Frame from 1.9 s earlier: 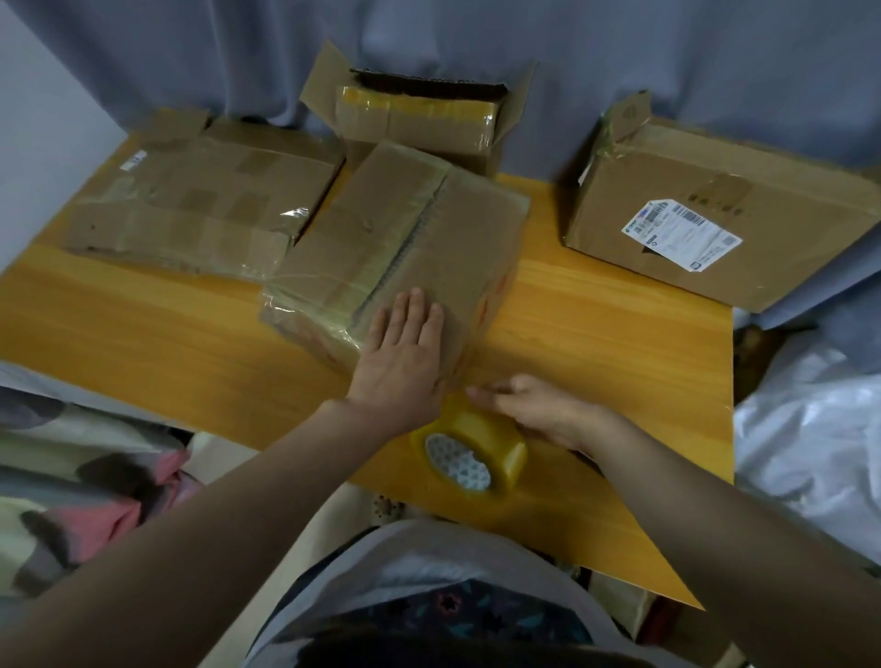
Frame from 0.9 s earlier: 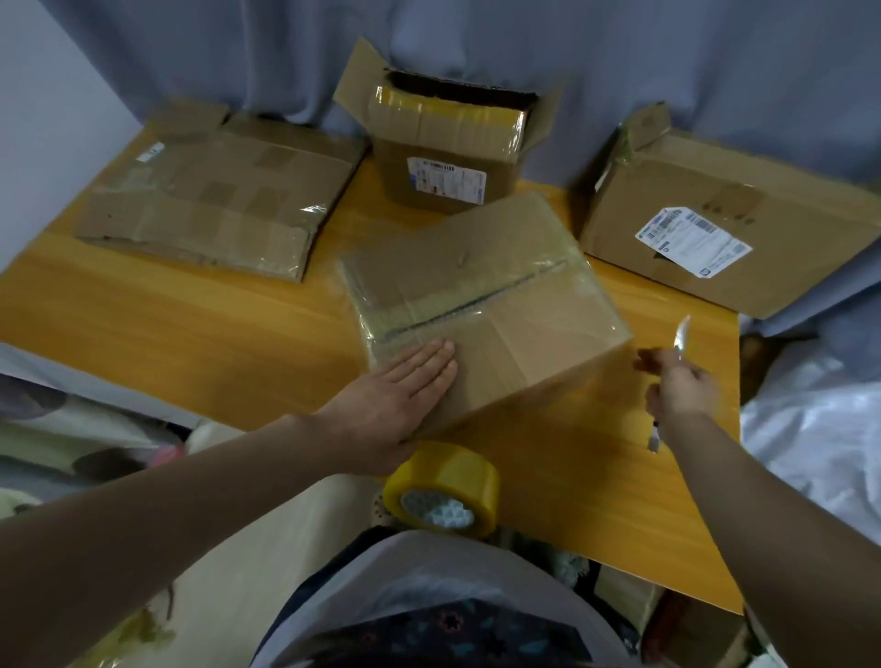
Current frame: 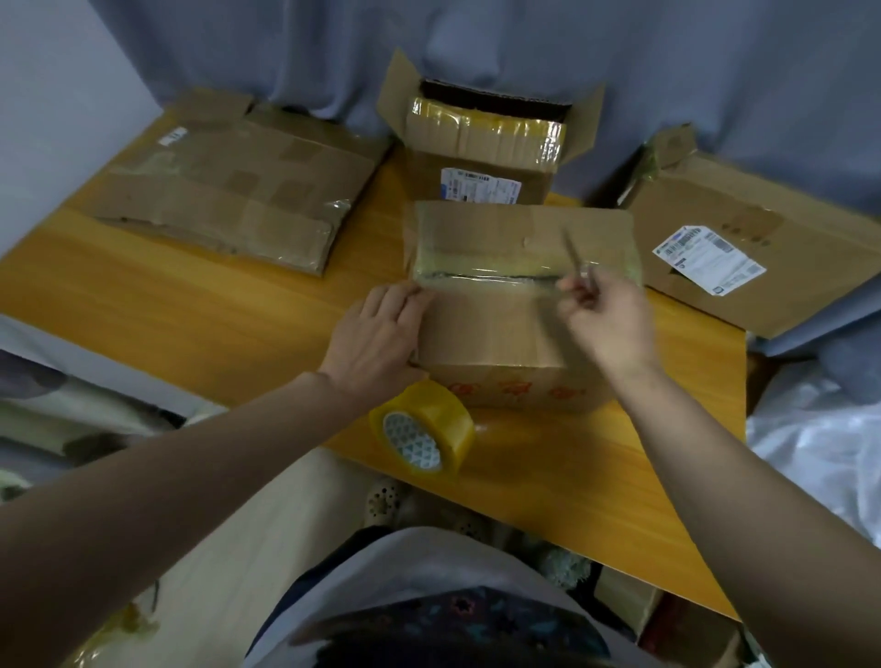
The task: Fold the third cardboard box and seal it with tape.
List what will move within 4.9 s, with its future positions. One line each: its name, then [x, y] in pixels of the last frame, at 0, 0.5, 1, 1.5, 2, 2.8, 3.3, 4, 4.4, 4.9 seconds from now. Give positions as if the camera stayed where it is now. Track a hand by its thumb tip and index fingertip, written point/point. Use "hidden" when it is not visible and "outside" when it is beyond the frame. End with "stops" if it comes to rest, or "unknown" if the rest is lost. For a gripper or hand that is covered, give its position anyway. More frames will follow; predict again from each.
roll of yellow packing tape: [421, 430] [433, 436] [416, 450] [411, 485] [420, 485] [416, 484] [419, 480] [402, 504] [370, 487] [299, 471]
slim utility knife: [584, 280] [422, 321] [413, 321] [421, 351] hidden hidden hidden hidden hidden hidden
left hand: [429, 374]/[425, 288] [445, 403]/[386, 410] [414, 410]/[408, 413] [407, 414]/[391, 425] [413, 405]/[414, 412] [403, 396]/[408, 409] [404, 399]/[407, 407] [401, 417]/[400, 421] [366, 426]/[366, 416] [305, 430]/[294, 404]
right hand: [566, 297]/[561, 294] [419, 382]/[407, 336] [405, 384]/[404, 334] [405, 365]/[402, 320] [428, 359]/[427, 385] [489, 412]/[480, 409] [469, 418]/[463, 413] [417, 376]/[411, 302] [392, 397]/[371, 388] [302, 394]/[300, 371]

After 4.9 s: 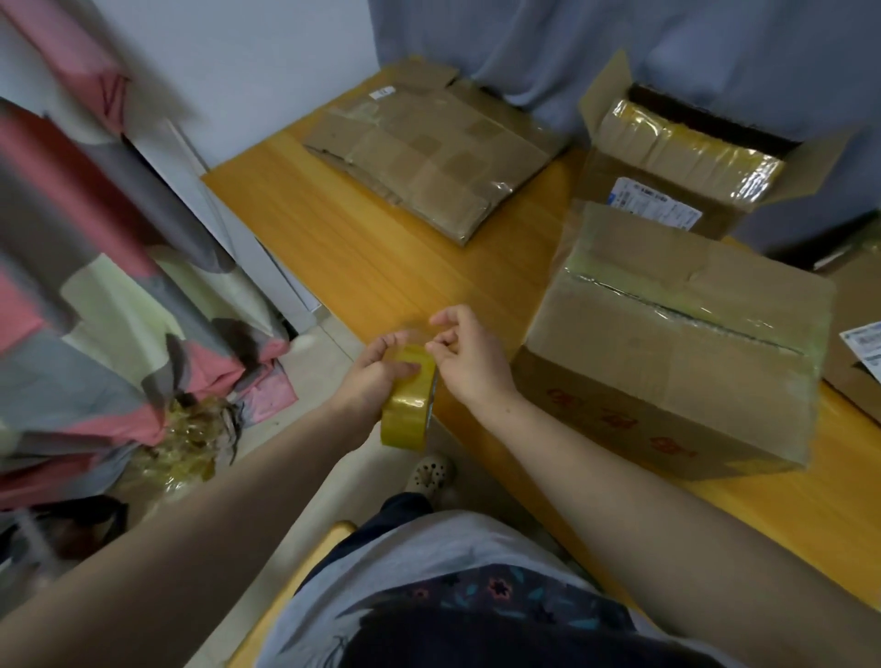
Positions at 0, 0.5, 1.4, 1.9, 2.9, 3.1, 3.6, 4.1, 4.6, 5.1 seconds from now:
cardboard box with red print: [677, 339] [677, 339] [677, 339] [677, 339] [677, 339] [677, 339] [677, 339] [677, 339] [671, 338] [604, 327]
roll of yellow packing tape: [409, 399] [368, 347] [366, 290] [390, 266] [433, 262] stops
left hand: [419, 371]/[417, 344] [375, 302]/[378, 316] [382, 272]/[383, 274] [398, 252]/[395, 261] [619, 237]/[623, 203] [630, 222]/[609, 224] [598, 303]/[607, 262] [542, 362]/[575, 317] [634, 218]/[636, 184] [556, 228]/[536, 220]
right hand: [428, 338]/[433, 318] [392, 306]/[386, 299] [390, 266]/[392, 271] [440, 209]/[458, 235] [633, 300]/[648, 255] [636, 296]/[652, 253] [623, 290]/[645, 251] [631, 294]/[642, 254] [609, 349]/[622, 420] [565, 362]/[567, 413]

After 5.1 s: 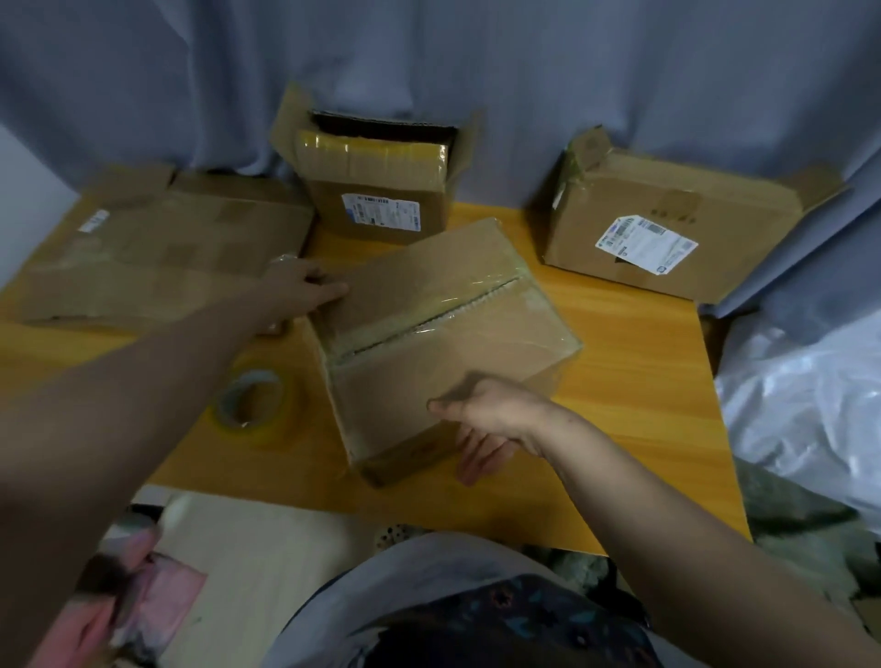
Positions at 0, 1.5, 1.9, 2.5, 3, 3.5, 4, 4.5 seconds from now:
cardboard box with red print: [440, 347] [413, 284] [416, 287] [413, 287] [408, 285] [412, 281] [396, 281] [396, 278]
left hand: [350, 284]/[329, 282] [319, 306]/[323, 307] [327, 357]/[346, 302] [333, 356]/[330, 323] [335, 361]/[327, 347] [383, 338]/[391, 297] [375, 341]/[389, 311] [371, 346]/[362, 309]
right hand: [425, 406]/[455, 443] [501, 284]/[497, 276] [534, 351]/[506, 320] [502, 355]/[506, 336] [497, 345]/[505, 339] [463, 331]/[471, 312] [406, 338]/[413, 313] [443, 349]/[434, 298]

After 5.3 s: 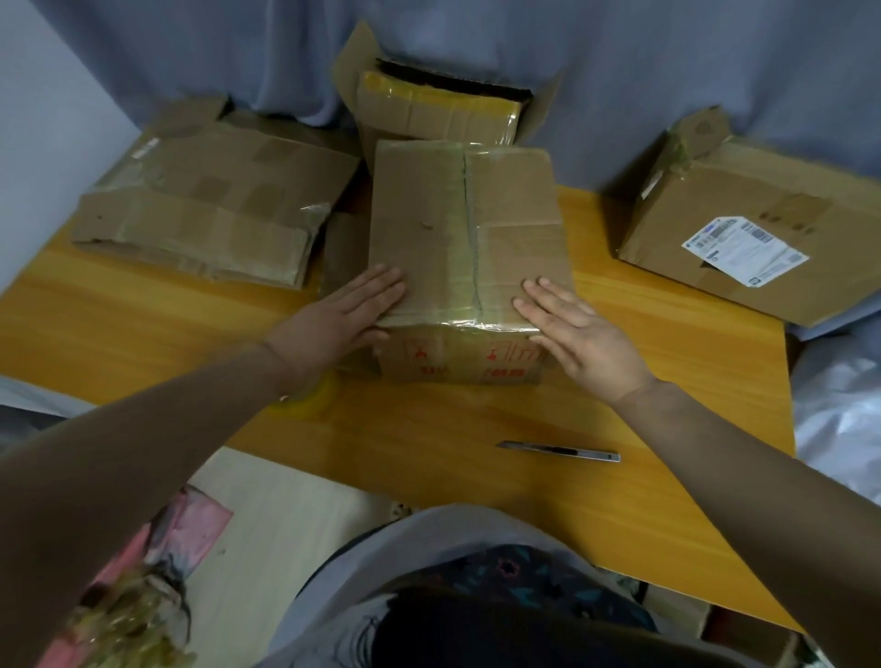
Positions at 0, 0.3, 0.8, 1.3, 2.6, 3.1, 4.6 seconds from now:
cardboard box with red print: [468, 262] [469, 260] [468, 259] [461, 264] [530, 254] [532, 294] [623, 302]
left hand: [395, 320]/[403, 269] [446, 328]/[444, 285] [433, 322]/[440, 288] [366, 287]/[359, 288] [446, 302]/[430, 248] [429, 320]/[439, 327] [664, 317]/[556, 261]
right hand: [533, 331]/[520, 294] [488, 329]/[501, 291] [512, 334]/[500, 302] [547, 277]/[573, 250] [664, 230]/[653, 263] [754, 264]/[670, 321] outside

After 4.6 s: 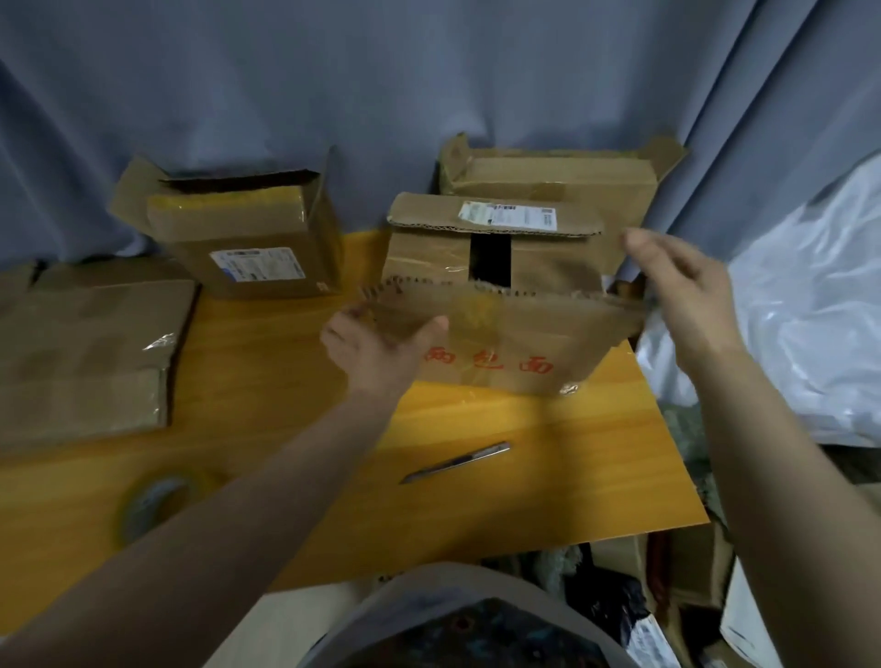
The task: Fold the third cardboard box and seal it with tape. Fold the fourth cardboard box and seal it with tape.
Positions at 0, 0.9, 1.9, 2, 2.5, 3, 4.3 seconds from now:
cardboard box with red print: [496, 300] [544, 278] stops
plain cardboard box with small white sticker: [85, 351] [85, 351] [25, 363] [18, 358] outside outside outside
left hand: [448, 323]/[358, 307] [292, 381]/[269, 374] outside outside outside outside outside
right hand: [623, 232]/[616, 226] [345, 347]/[323, 329] [126, 383]/[162, 382] [115, 378]/[139, 379] [1, 234]/outside outside/[18, 219] outside

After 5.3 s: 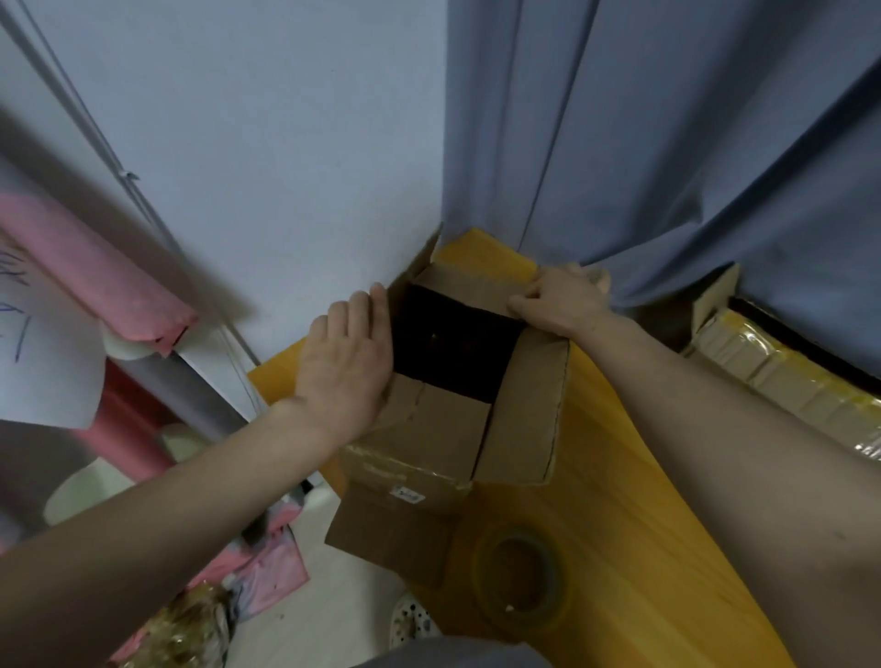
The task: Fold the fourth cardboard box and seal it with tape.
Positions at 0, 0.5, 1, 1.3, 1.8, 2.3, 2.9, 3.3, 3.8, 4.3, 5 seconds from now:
roll of yellow packing tape: [520, 576] [520, 576] [520, 576] [520, 576] [520, 576] [520, 576] [542, 572] [775, 541] [716, 446] [710, 443] [631, 361]
plain cardboard box with small white sticker: [447, 399] [417, 399] [413, 399] [424, 400] [432, 396] [443, 381] [474, 377] [536, 438] [584, 485] stops
left hand: [385, 363]/[371, 285] [375, 374]/[376, 316] [394, 387]/[359, 343] [422, 403]/[373, 357] [413, 378]/[394, 347] [439, 437]/[454, 362] [520, 421]/[497, 351] [605, 498]/[590, 434] [689, 427]/[654, 386] [716, 417]/[717, 398] [548, 284]/[541, 308]
right hand: [511, 299]/[532, 322] [495, 323]/[481, 307] [481, 334]/[496, 305] [482, 317]/[530, 272] [470, 367]/[488, 335] [521, 397]/[511, 380] [558, 615]/[544, 584] outside/[771, 489] [719, 489]/[716, 456] [703, 471]/[705, 445] [657, 384]/[667, 380]

